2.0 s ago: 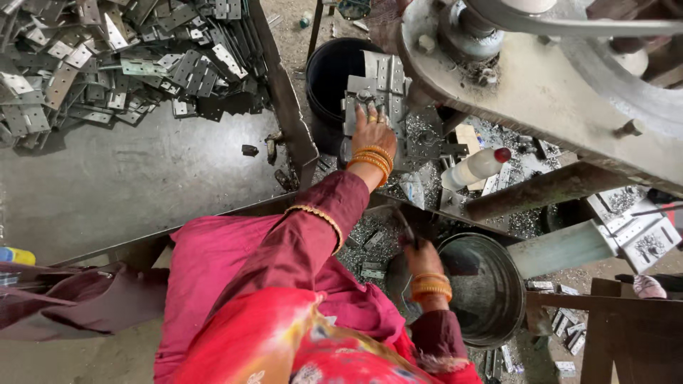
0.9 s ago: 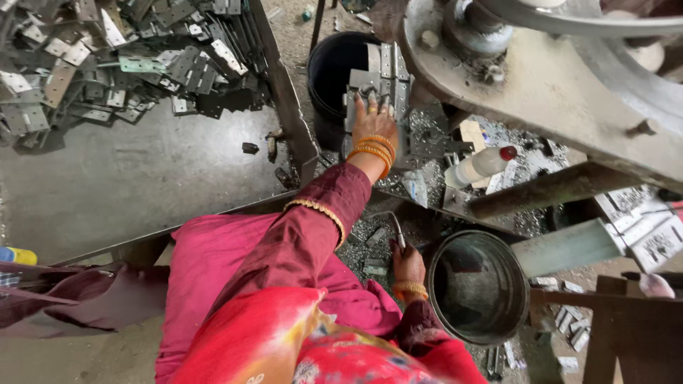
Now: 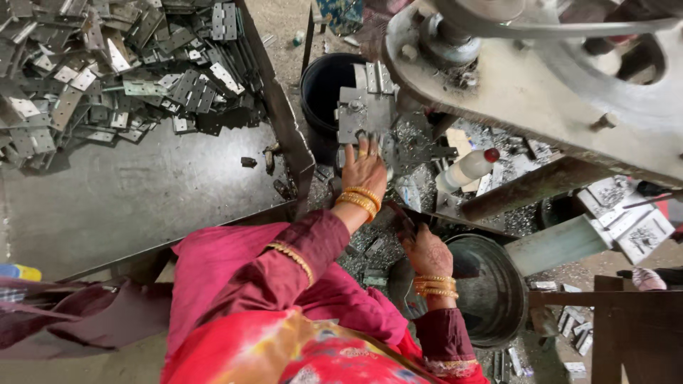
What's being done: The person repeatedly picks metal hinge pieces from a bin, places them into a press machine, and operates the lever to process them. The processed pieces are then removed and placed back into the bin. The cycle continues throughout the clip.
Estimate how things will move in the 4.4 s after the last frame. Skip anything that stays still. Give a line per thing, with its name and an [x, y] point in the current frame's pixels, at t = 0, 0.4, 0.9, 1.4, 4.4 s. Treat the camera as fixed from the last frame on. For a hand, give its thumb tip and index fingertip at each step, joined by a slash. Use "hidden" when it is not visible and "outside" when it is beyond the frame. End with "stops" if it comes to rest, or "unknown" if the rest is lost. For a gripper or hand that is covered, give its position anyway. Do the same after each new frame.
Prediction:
press lever with bent metal handle: [403, 217] [397, 230] [391, 230] [391, 228] [410, 194]
steel hinge: [376, 144] [377, 138] [377, 128] [375, 116] hidden
left hand: [380, 173]/[379, 167] [381, 160]/[379, 149] [382, 152]/[379, 142] [383, 147]/[376, 135] [231, 195]/[220, 171]
right hand: [404, 237]/[418, 231] [396, 247]/[406, 253] [396, 246]/[404, 254] [395, 251]/[404, 260] [463, 207]/[469, 209]

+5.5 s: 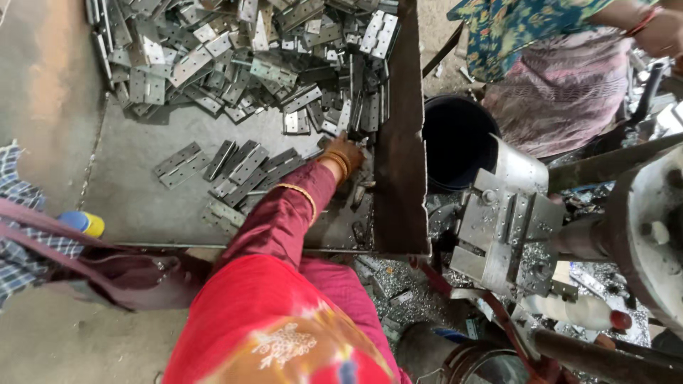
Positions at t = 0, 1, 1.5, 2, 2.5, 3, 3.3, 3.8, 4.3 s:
press lever with bent metal handle: [497, 311] [497, 311] [497, 311] [485, 298] [455, 296] [448, 298] [437, 299] [444, 300] [446, 300]
steel hinge: hidden [393, 246] [421, 286] [470, 235] [496, 195] [498, 181] [504, 173] [505, 159] [509, 149]
left hand: [347, 164]/[351, 161] [388, 250]/[378, 227] [420, 279]/[418, 257] [444, 231]/[446, 212] [458, 247]/[452, 237] [464, 238]/[460, 226] [464, 234]/[459, 224] [471, 222]/[474, 203] [477, 238]/[475, 205]
right hand: [547, 343]/[549, 348] [387, 284]/[392, 264] [417, 299]/[428, 282] [475, 304]/[509, 282] [446, 321]/[459, 319] [440, 324]/[443, 328] [432, 320]/[434, 327] [433, 321]/[435, 325] [442, 321]/[449, 325]

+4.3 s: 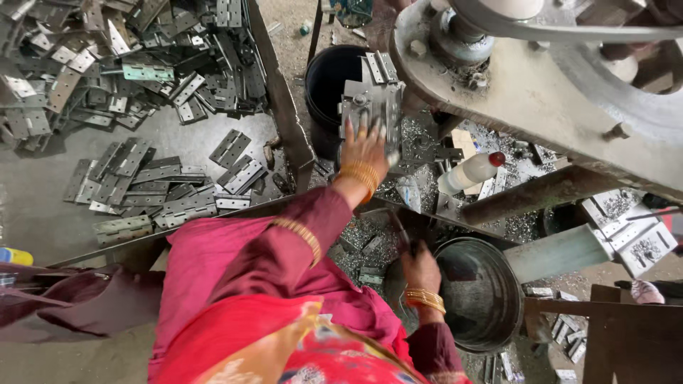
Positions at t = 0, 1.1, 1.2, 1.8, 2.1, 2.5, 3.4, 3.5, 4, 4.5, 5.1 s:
press lever with bent metal handle: [398, 224] [392, 228] [393, 228] [396, 224] [392, 225] [393, 227] [403, 228] [408, 228] [414, 237] [408, 228] [393, 218]
steel hinge: [229, 148] [229, 148] [229, 148] [229, 148] [229, 148] [229, 148] [229, 148] [229, 148] [237, 145] [217, 169] [369, 152]
left hand: [393, 156]/[383, 130] [386, 169]/[379, 169] [388, 162]/[384, 152] [379, 164]/[375, 159] [384, 149]/[381, 143] [391, 143]/[388, 126] [239, 163]/[226, 146] [233, 161]/[223, 148] [244, 156]/[242, 127] [227, 170]/[217, 153] [358, 166]/[359, 158]
right hand: [402, 244]/[413, 247] [395, 245]/[404, 249] [394, 249]/[403, 257] [396, 245]/[404, 253] [394, 247]/[404, 254] [393, 249]/[403, 258] [407, 256]/[410, 263] [411, 259]/[413, 265] [419, 272]/[417, 267] [411, 260]/[414, 264] [392, 246]/[400, 242]

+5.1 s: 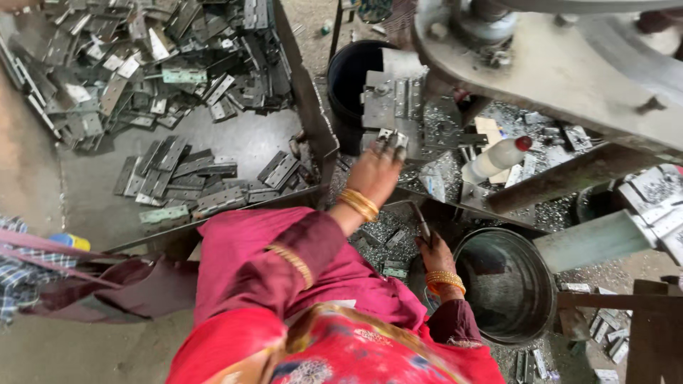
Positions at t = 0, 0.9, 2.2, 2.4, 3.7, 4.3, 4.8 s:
steel hinge: [392, 141] [408, 91] [404, 67] stops
left hand: [380, 157]/[382, 150] [408, 148]/[399, 140] [412, 146]/[401, 131] [416, 154]/[417, 136] [410, 147]/[404, 143] [412, 134]/[406, 119] [412, 133]/[406, 123]
right hand: [416, 238]/[425, 235] [420, 244]/[426, 247] [433, 232]/[449, 228] [449, 218]/[462, 213] [431, 237]/[435, 240] [420, 236]/[428, 245] [415, 241]/[424, 255]

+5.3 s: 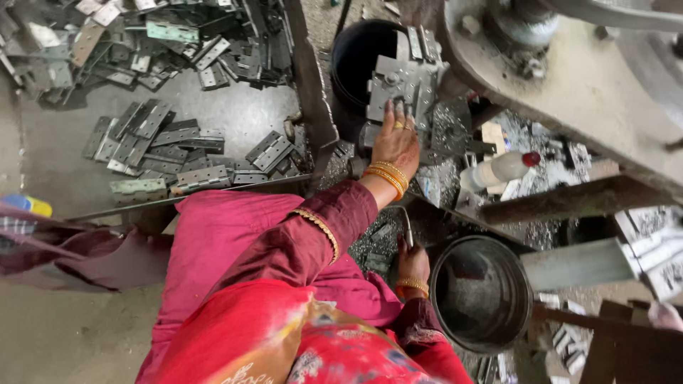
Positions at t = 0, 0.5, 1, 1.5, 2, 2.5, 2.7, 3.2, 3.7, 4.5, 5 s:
press lever with bent metal handle: [406, 215] [425, 198] [425, 201] [420, 201] [418, 206] [413, 214] [403, 218] [404, 216] [405, 218] [428, 218] [420, 206]
steel hinge: [270, 151] [270, 151] [274, 148] [297, 110] [402, 129] [403, 114] [404, 113] [407, 98] [412, 87] [421, 51] [421, 51]
left hand: [409, 145]/[408, 128] [405, 135]/[402, 112] [280, 167]/[262, 153] [308, 129]/[303, 120] [409, 158]/[404, 150] [403, 150]/[398, 149] [410, 137]/[405, 131] [408, 130]/[409, 116] [410, 120]/[409, 102] [419, 149]/[417, 141] [409, 148]/[405, 134]
right hand: [400, 236]/[409, 247] [446, 222]/[463, 225] [453, 224]/[469, 229] [433, 218]/[452, 218] [415, 227]/[431, 222] [414, 236]/[420, 248] [408, 236]/[413, 241] [409, 233]/[409, 245] [405, 234]/[407, 249] [456, 212]/[462, 210] [437, 216]/[452, 220]

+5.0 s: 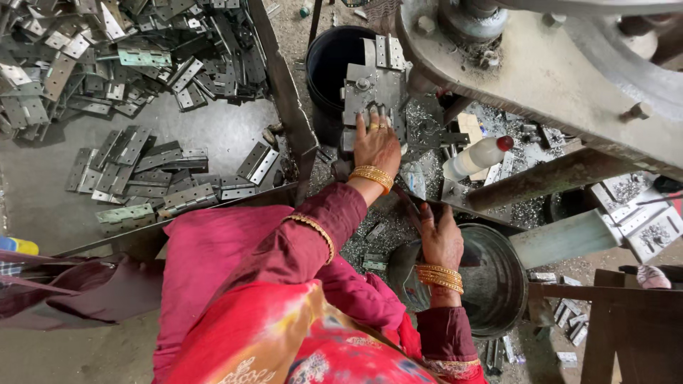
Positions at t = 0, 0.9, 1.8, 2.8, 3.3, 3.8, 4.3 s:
press lever with bent metal handle: [408, 201] [397, 213] [402, 213] [404, 213] [424, 188] [410, 177] [399, 211]
steel hinge: [257, 163] [257, 163] [257, 163] [264, 159] [316, 196] [388, 134] [390, 87]
left hand: [390, 146]/[385, 132] [395, 148]/[382, 141] [388, 132]/[386, 126] [261, 169]/[250, 149] [301, 190]/[301, 180] [381, 152]/[379, 136] [384, 152]/[380, 150]
right hand: [425, 209]/[440, 211] [403, 228]/[411, 242] [402, 231]/[409, 243] [412, 238]/[414, 242] [327, 210]/[331, 198] [425, 189]/[450, 163] [399, 234]/[407, 235]

